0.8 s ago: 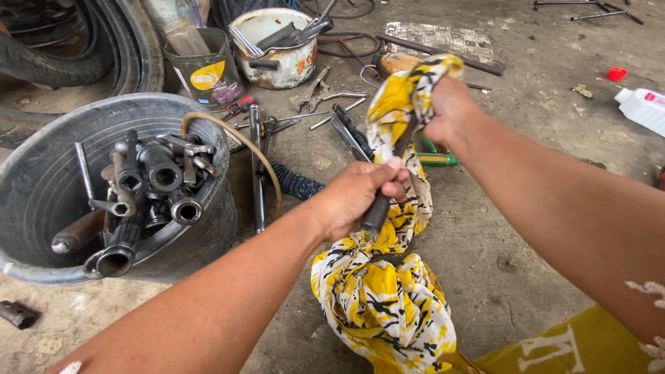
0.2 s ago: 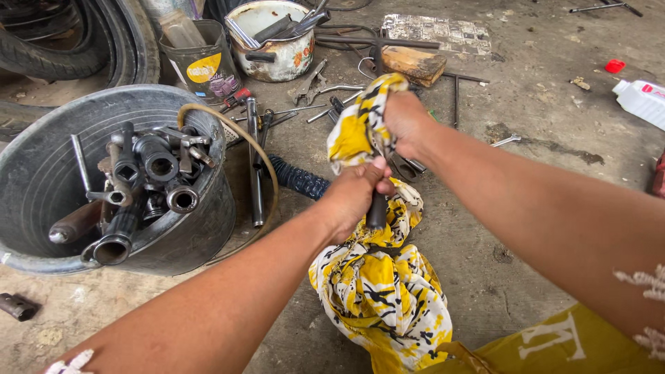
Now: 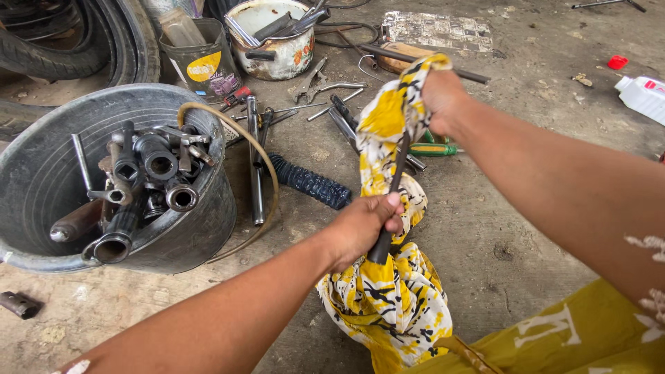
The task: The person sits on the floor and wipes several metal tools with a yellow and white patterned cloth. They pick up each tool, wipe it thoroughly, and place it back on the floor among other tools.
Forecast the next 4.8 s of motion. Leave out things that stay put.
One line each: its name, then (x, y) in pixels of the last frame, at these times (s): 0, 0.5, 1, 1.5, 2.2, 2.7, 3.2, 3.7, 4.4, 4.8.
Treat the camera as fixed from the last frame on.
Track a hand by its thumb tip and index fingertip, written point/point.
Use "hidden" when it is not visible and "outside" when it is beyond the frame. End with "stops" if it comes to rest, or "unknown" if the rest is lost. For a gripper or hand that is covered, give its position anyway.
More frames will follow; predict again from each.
dark T-handle socket wrench: (403, 154) (359, 152) (410, 171) (411, 159) (378, 113) (348, 106) (327, 100) (331, 111) (140, 143) (113, 188)
yellow and white patterned cloth: (384, 255) (376, 262) (389, 261) (392, 256) (384, 245) (383, 239) (385, 239) (382, 242) (388, 259) (390, 256)
left hand: (397, 192)/(401, 214) (362, 181)/(366, 199) (401, 208)/(400, 228) (399, 193)/(399, 214) (336, 139)/(330, 148) (328, 93)/(329, 101) (308, 77)/(298, 84) (301, 88)/(303, 92) (125, 111)/(133, 123) (118, 158)/(120, 169)
right hand: (407, 79)/(398, 81) (358, 146)/(347, 158) (441, 94)/(427, 93) (452, 88)/(435, 93) (365, 130)/(360, 133) (358, 125)/(347, 135) (388, 136)/(363, 145) (393, 142)/(380, 146) (400, 168)/(388, 168) (404, 154)/(392, 162)

